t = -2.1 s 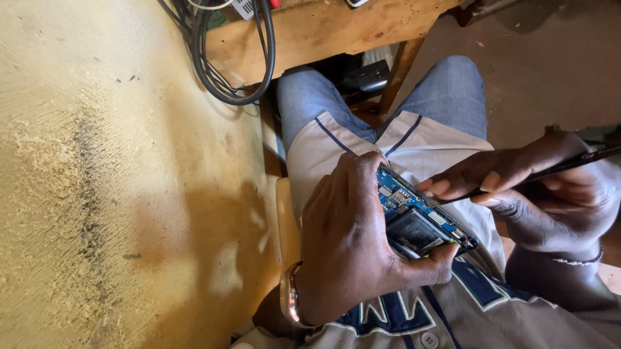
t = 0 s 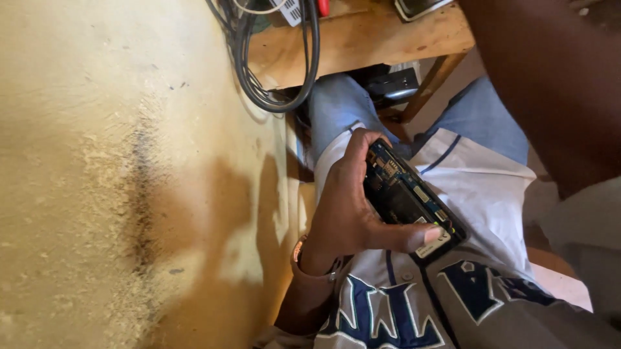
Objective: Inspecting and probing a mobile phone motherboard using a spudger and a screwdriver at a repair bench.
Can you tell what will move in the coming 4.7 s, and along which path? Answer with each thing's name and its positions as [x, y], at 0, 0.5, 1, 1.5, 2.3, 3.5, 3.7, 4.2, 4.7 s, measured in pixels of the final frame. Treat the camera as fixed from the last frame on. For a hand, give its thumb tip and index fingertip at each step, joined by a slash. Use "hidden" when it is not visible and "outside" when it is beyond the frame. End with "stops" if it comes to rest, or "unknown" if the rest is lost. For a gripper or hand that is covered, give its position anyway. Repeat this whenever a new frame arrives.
opened phone with blue motherboard: [408, 199] [384, 194] [403, 185] [467, 230] [446, 222] [442, 224] [447, 225] [445, 224] [447, 229]
clear-handled screwdriver: hidden hidden hidden [592, 102] [595, 143] [574, 154] [586, 164] [583, 143] [522, 136]
black phone battery with green stripe: [403, 208] [379, 205] [400, 193] [464, 242] [446, 236] [443, 236] [447, 240] [446, 238] [446, 245]
left hand: [431, 231]/[396, 152] [406, 226]/[372, 148] [435, 208]/[373, 140] [504, 263]/[435, 160] [489, 247]/[407, 159] [486, 248]/[413, 168] [490, 253]/[418, 172] [487, 252]/[416, 172] [494, 259]/[427, 179]

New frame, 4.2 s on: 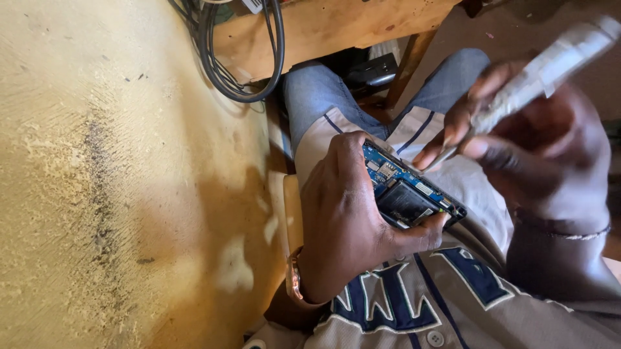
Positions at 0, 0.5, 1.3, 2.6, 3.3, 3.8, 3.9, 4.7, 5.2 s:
clear-handled screwdriver: [519, 94] [466, 94] [512, 130] [501, 177] [491, 198] [491, 199] [490, 199] [487, 203] [484, 204]
right hand: [472, 145]/[462, 107] [469, 120]/[447, 92] [450, 173]/[442, 95] [447, 186]/[448, 155] [448, 194]/[430, 170] [451, 193]/[428, 172] [446, 192]/[427, 171] stops

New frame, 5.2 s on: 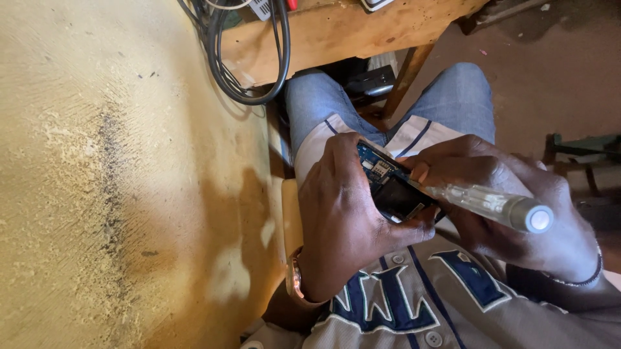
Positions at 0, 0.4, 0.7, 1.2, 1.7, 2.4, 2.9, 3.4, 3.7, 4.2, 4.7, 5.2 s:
opened phone with blue motherboard: [392, 186] [392, 186] [391, 186] [391, 187] [393, 188] [357, 193] [312, 211] [380, 173] [386, 178] stops
clear-handled screwdriver: [478, 201] [477, 201] [475, 203] [478, 208] [482, 212] [563, 134] [537, 143] [508, 136] [491, 127] [494, 140] [494, 155] [490, 174]
black phone battery with green stripe: [395, 199] [395, 199] [394, 199] [394, 200] [396, 201] hidden hidden [383, 185] [387, 190] stops
left hand: [434, 211]/[366, 145] [438, 213]/[367, 146] [435, 211]/[367, 144] [437, 213]/[365, 141] [438, 215]/[367, 141] [345, 225]/[376, 151] [277, 236]/[363, 160] [423, 191]/[348, 128] [428, 194]/[353, 132] [424, 197]/[355, 135] stops
right hand: [439, 191]/[423, 174] [441, 191]/[423, 174] [443, 193]/[421, 174] [441, 203]/[420, 180] [437, 210]/[427, 179] [531, 153]/[494, 135] [502, 161]/[458, 153] [437, 166]/[443, 144] [423, 162]/[415, 151] [416, 163]/[412, 152] [423, 166]/[418, 152] [433, 177]/[422, 167]

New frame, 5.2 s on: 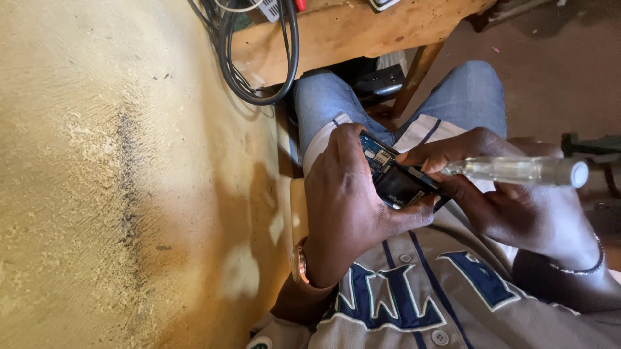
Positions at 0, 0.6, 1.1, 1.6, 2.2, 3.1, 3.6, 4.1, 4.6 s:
opened phone with blue motherboard: [397, 175] [394, 174] [392, 174] [392, 175] [393, 176] [399, 177] [396, 182] [390, 169] [368, 146]
clear-handled screwdriver: [503, 171] [468, 179] [470, 183] [472, 183] [472, 185] [494, 149] hidden hidden hidden
black phone battery with green stripe: [398, 188] [400, 187] [398, 187] [398, 188] [399, 189] [398, 187] [393, 192] [386, 176] [377, 154]
left hand: [432, 198]/[366, 134] [439, 200]/[368, 138] [435, 199]/[375, 138] [437, 199]/[371, 137] [435, 201]/[372, 138] [436, 194]/[370, 137] [426, 212]/[374, 139] [422, 190]/[365, 126] [405, 156]/[338, 107]
right hand: [444, 174]/[432, 163] [431, 174]/[417, 155] [441, 169]/[413, 158] [436, 171]/[414, 159] [433, 176]/[416, 161] [440, 168]/[446, 166] outside/[478, 16] [446, 5]/[455, 13] [406, 155]/[388, 151]

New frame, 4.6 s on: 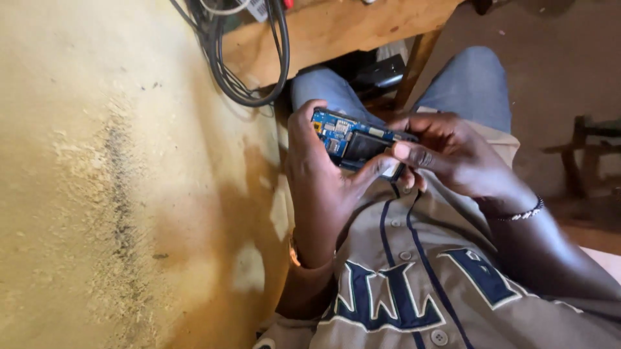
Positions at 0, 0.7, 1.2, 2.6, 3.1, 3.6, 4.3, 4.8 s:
opened phone with blue motherboard: [357, 143] [366, 152] [338, 159] [356, 162] [354, 166] [344, 178] [350, 199] [347, 238]
black phone battery with green stripe: [367, 151] [375, 174] [353, 186] hidden hidden hidden hidden hidden
left hand: [393, 152]/[325, 106] [330, 161]/[371, 91] [310, 155]/[366, 122] [310, 158]/[389, 117] [306, 162]/[388, 122] [286, 177]/[320, 92] [306, 212]/[312, 109] [358, 238]/[260, 180]
right hand: [397, 150]/[380, 146] [402, 179]/[385, 158] [387, 230]/[404, 175] [465, 161]/[483, 141] outside unknown

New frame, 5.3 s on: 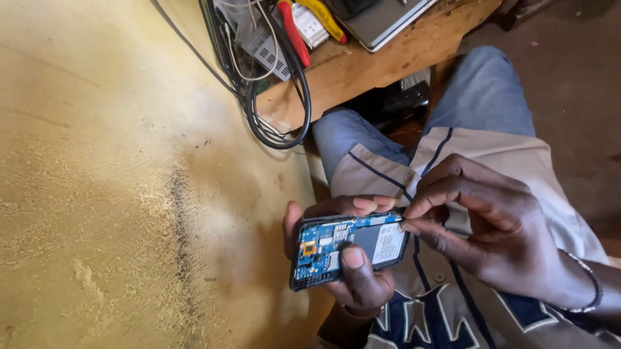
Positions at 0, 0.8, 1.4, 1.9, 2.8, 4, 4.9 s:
opened phone with blue motherboard: [349, 248] [361, 41] outside outside outside stops
thin black spudger-like tweezers: hidden outside outside outside outside [422, 42] [419, 50]
left hand: [351, 247]/[292, 206] [361, 19]/[371, 8] outside outside outside outside outside
right hand: [404, 228]/[407, 213] [394, 37]/[401, 36] outside outside outside [399, 62]/[398, 19] [395, 70]/[396, 24]

